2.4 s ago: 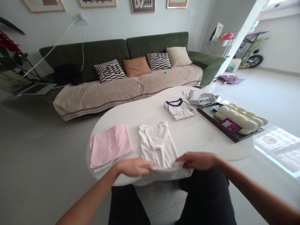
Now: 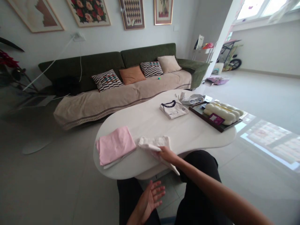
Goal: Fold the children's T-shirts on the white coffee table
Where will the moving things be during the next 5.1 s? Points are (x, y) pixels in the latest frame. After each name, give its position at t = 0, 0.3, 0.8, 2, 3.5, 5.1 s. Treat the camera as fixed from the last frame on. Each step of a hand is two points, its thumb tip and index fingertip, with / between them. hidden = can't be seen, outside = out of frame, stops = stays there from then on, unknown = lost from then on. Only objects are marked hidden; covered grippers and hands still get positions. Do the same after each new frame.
white T-shirt with pink print: (157, 148) (154, 131) (162, 145) (177, 108) (180, 109) (180, 109)
pink T-shirt: (116, 146) (116, 146) (116, 146) (116, 146) (139, 158) (147, 106)
left hand: (151, 179)/(160, 181) (145, 141)/(152, 138) (156, 152)/(154, 149) (172, 111)/(167, 108) (135, 155)/(135, 152) (89, 79)/(84, 79)
right hand: (158, 154)/(154, 153) (160, 124)/(157, 124) (182, 142)/(182, 144) (186, 101)/(185, 100) (154, 148)/(153, 145) (182, 59)/(183, 63)

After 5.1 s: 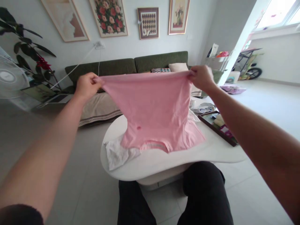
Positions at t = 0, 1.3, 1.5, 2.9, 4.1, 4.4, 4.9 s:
pink T-shirt: (155, 111) (161, 144) (159, 143) (157, 143) (159, 140) stops
left hand: (107, 84)/(103, 84) (150, 133)/(148, 128) (150, 133)/(147, 128) unknown
right hand: (193, 70)/(194, 73) (174, 118)/(173, 119) (169, 118)/(168, 119) (165, 126)/(166, 121) (171, 150)/(172, 141) (154, 168)/(155, 160) (146, 172)/(144, 172)

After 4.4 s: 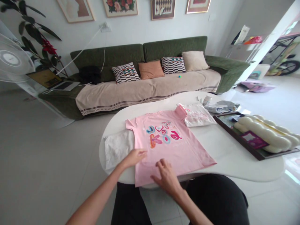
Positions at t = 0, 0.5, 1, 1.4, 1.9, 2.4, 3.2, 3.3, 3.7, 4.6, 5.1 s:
pink T-shirt: (166, 142) (166, 143) (167, 143) (175, 143) (175, 143) (176, 144) (177, 147) (178, 147) (177, 147) (177, 146) (172, 147)
left hand: (146, 154)/(147, 150) (130, 120)/(129, 122) (128, 122)/(127, 121) (152, 111)/(152, 113) (144, 116)/(147, 112) (145, 117)/(144, 115) (147, 125)/(146, 120) stops
right hand: (156, 175)/(158, 165) (146, 179)/(144, 178) (147, 180)/(144, 180) (172, 169)/(174, 172) (173, 167)/(177, 172) (175, 163)/(176, 163) (162, 118)/(162, 118) (163, 119)/(162, 118) (155, 125)/(155, 121) (153, 124)/(153, 118) (199, 143)/(203, 139)

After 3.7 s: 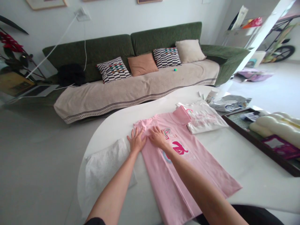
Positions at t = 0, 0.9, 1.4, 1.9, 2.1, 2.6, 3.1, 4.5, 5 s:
pink T-shirt: (182, 161) (181, 161) (175, 160) (179, 159) (180, 160) (170, 165) (170, 165) (164, 172) (172, 204)
left hand: (146, 136)/(144, 128) (145, 135)/(141, 128) (144, 133)/(141, 128) (194, 115)/(184, 115) (190, 115)/(184, 114) (150, 125)/(151, 125) (153, 127)/(146, 120) outside/(169, 211) outside
right hand: (151, 134)/(151, 128) (149, 133)/(149, 125) (212, 157)/(215, 150) (223, 177)/(220, 175) (225, 180)/(216, 172) (207, 208)/(187, 188) (201, 202)/(191, 183) outside/(184, 193) outside

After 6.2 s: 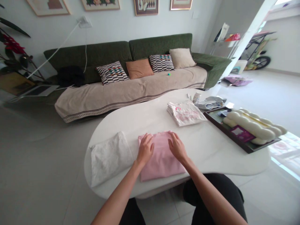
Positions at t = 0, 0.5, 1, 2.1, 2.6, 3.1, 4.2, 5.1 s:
pink T-shirt: (161, 157) (161, 157) (161, 157) (161, 156) (160, 155) (159, 154) (166, 155) (177, 174)
left hand: (153, 144)/(153, 137) (165, 149)/(166, 140) unknown
right hand: (172, 139)/(170, 133) (180, 161)/(181, 163) (185, 166)/(185, 163) (163, 142)/(165, 133) (166, 140)/(167, 132) (169, 131)/(169, 131) (183, 136)/(177, 126) (196, 188)/(192, 188)

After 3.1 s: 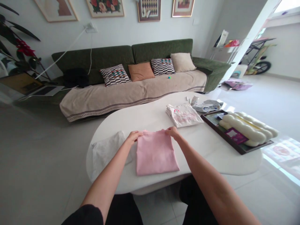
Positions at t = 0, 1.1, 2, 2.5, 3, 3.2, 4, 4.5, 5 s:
pink T-shirt: (156, 153) (162, 153) (171, 169) (178, 166) (196, 117) (188, 110) (184, 114) stops
plain off-white T-shirt: (107, 154) (107, 154) (107, 154) (107, 154) (107, 154) (107, 154) (116, 159) (135, 178) (132, 173)
left hand: (144, 134)/(143, 133) (183, 203)/(183, 196) (152, 173)/(154, 169) (163, 164)/(159, 155) (178, 117)/(175, 108) (178, 114)/(172, 109) (125, 166)/(123, 158) (123, 160)/(127, 156) (113, 145)/(109, 148)
right hand: (167, 132)/(167, 132) (178, 136)/(174, 127) (188, 184)/(185, 184) (194, 163)/(193, 164) (208, 113)/(205, 113) (200, 111)/(200, 109) (164, 150)/(162, 143) (153, 156)/(148, 153) (158, 142)/(161, 141)

